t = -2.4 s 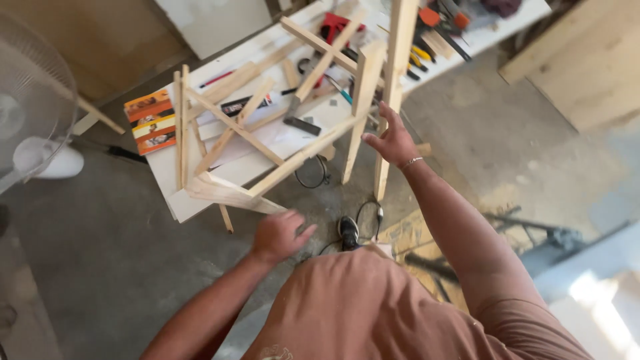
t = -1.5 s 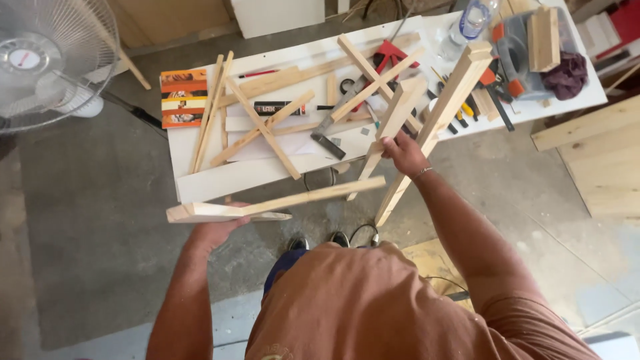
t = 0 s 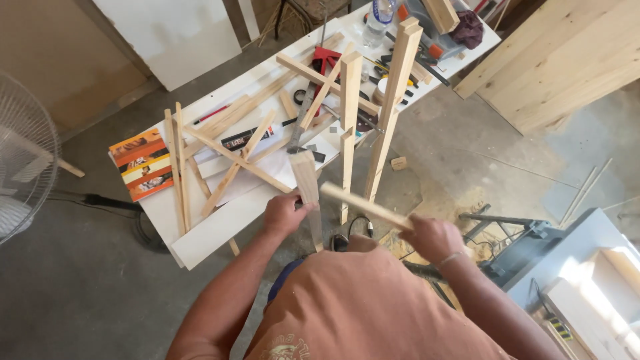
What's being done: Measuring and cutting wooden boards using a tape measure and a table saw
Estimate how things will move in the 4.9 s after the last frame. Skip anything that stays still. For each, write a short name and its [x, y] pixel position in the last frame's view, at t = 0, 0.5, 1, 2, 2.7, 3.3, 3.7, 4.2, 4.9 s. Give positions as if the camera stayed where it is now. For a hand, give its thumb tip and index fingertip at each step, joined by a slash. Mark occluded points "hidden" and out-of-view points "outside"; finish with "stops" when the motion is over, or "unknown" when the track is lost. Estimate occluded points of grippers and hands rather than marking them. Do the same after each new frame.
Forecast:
long notched wooden leg: [308, 195] [318, 147] [325, 149] [525, 254] stops
short wooden crosspiece: [368, 208] [408, 215] [388, 223] [210, 138] [286, 144] [315, 202] stops
yellow and black tape measure: hidden [557, 327] [557, 327] [557, 327] [557, 327] [557, 327] [556, 327] [592, 335] [599, 320]
left hand: [316, 204]/[304, 203] [327, 156]/[315, 158] [335, 150]/[325, 149] [240, 192]/[231, 206] [289, 178]/[275, 170] [436, 278]/[437, 275] [586, 355]/[574, 327] [599, 352]/[586, 329] [604, 337]/[592, 317]
right hand: [396, 236]/[405, 227] [419, 253]/[431, 245] [402, 258]/[404, 258] outside/[453, 326] outside outside/[614, 359] [576, 342]/[561, 329] [618, 353]/[603, 338] outside

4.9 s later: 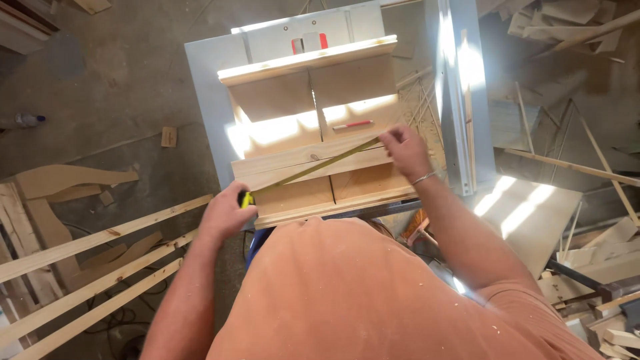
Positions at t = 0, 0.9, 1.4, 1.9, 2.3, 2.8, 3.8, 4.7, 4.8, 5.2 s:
yellow and black tape measure: [245, 199] [223, 180] [224, 183] [225, 184] [223, 185] [228, 179] [228, 182] [237, 182] stops
red carpenter pencil: [353, 125] [353, 125] [353, 108] [404, 124] [404, 125] [398, 128] stops
left hand: [258, 210]/[251, 191] [230, 167]/[230, 174] [230, 169]/[233, 176] [230, 170]/[232, 177] [227, 169]/[230, 175] [228, 168]/[231, 176] [227, 167]/[226, 179] [242, 164]/[233, 172] [244, 164]/[234, 172] [246, 161]/[233, 172]
right hand: [380, 136]/[384, 138] [363, 127]/[372, 117] [358, 115]/[360, 111] [390, 133]/[395, 130] stops

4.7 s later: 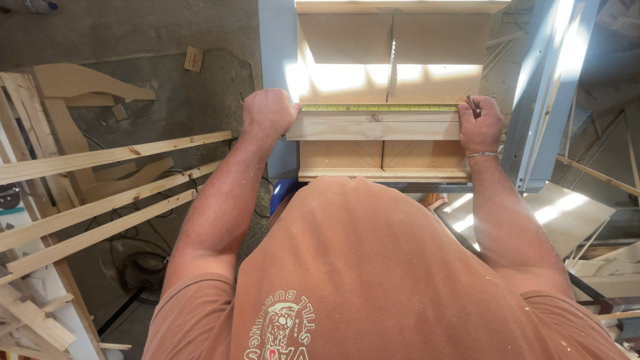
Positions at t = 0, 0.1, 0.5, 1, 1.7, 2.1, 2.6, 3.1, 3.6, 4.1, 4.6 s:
red carpenter pencil: [472, 105] [472, 105] [472, 105] [472, 105] [473, 105] [473, 104] [473, 105] [471, 104] [456, 94] [366, 82] [351, 87]
right hand: [462, 103]/[468, 101] [462, 103]/[468, 101] [462, 103]/[467, 101] [463, 102]/[468, 100] [461, 104]/[468, 101] [464, 103]/[469, 100] [463, 104]/[468, 101] [461, 104]/[469, 103] [451, 90]/[449, 97] [351, 83]/[350, 83] [336, 90]/[334, 91]

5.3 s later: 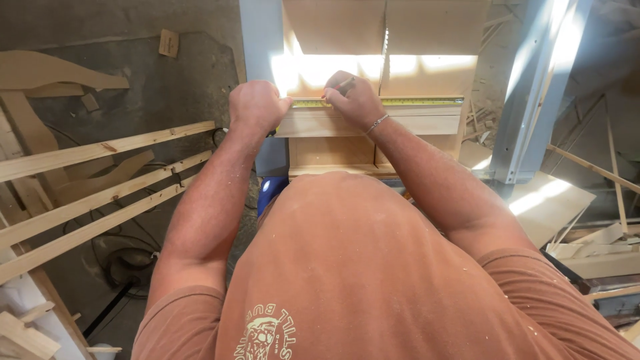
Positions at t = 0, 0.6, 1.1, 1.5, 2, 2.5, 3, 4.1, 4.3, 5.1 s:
yellow and black tape measure: [274, 128] [274, 129] [273, 129] [273, 129] [274, 134] [307, 177] [321, 188] [181, 285] [171, 288] outside
red carpenter pencil: [342, 85] [341, 86] [342, 86] [342, 86] [380, 96] [415, 145] hidden [137, 308] [101, 308] outside
left hand: [290, 101]/[275, 108] [289, 99]/[276, 105] [288, 98]/[276, 104] [289, 98]/[275, 105] [297, 106]/[281, 116] [336, 170]/[321, 165] [324, 186]/[319, 182] [177, 281]/[184, 264] [147, 274]/[158, 260] outside
right hand: [325, 88]/[323, 87] [326, 89]/[323, 89] [326, 89]/[322, 88] [326, 88]/[323, 87] [368, 90]/[364, 89] [404, 138]/[409, 141] [355, 190]/[351, 175] [137, 317]/[118, 301] [106, 310]/[86, 309] [160, 263]/[161, 248]

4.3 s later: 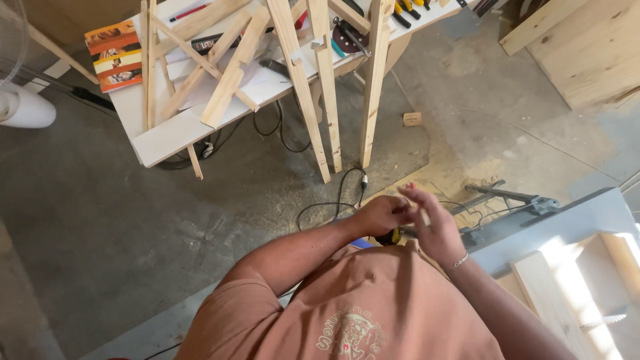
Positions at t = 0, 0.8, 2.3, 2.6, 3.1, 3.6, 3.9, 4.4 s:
yellow and black tape measure: [388, 235] [200, 142] hidden hidden hidden hidden hidden hidden
red carpenter pencil: [418, 203] [188, 103] hidden hidden hidden hidden hidden hidden
pair of pine boards: [550, 305] [550, 305] [550, 305] [550, 305] [551, 325] [547, 358] outside outside
left hand: [415, 216]/[414, 217] [192, 114]/[187, 121] [302, 206]/[294, 212] [475, 273]/[461, 263] [542, 296]/[578, 282] [542, 338]/[579, 323] [543, 343]/[574, 334] [546, 344]/[573, 329]
right hand: [414, 207]/[405, 188] [434, 225]/[432, 218] [465, 297]/[465, 294] [553, 351]/[552, 349] outside outside outside outside

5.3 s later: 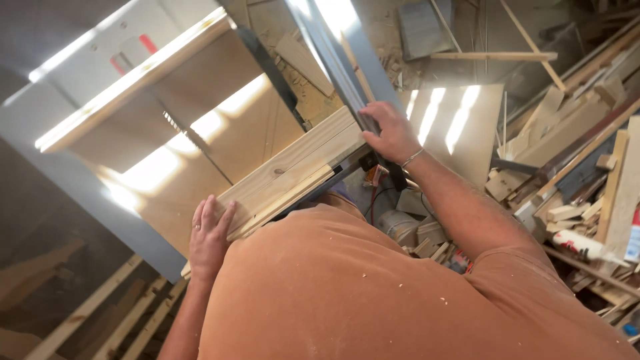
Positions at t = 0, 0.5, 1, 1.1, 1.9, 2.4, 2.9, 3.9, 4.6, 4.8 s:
metal table saw rip fence: [335, 65] [341, 68] [335, 56] [332, 57] [339, 57] [338, 60] [341, 63] [333, 79] stops
left hand: [225, 227]/[231, 206] [229, 225]/[233, 207] [233, 229]/[235, 207] [236, 231]/[236, 206] [231, 228]/[233, 206] [229, 228]/[235, 205] [239, 229]/[242, 204] [228, 237]/[232, 210] [238, 234]/[233, 209] [239, 233]/[233, 209]
right hand: [363, 134]/[361, 111] [315, 164]/[318, 136] [361, 129]/[361, 116] [364, 138]/[374, 114] [361, 137]/[360, 125] [361, 133]/[357, 126] [365, 134]/[360, 125] [367, 119]/[359, 109] [368, 127]/[360, 123] [366, 127]/[359, 125]

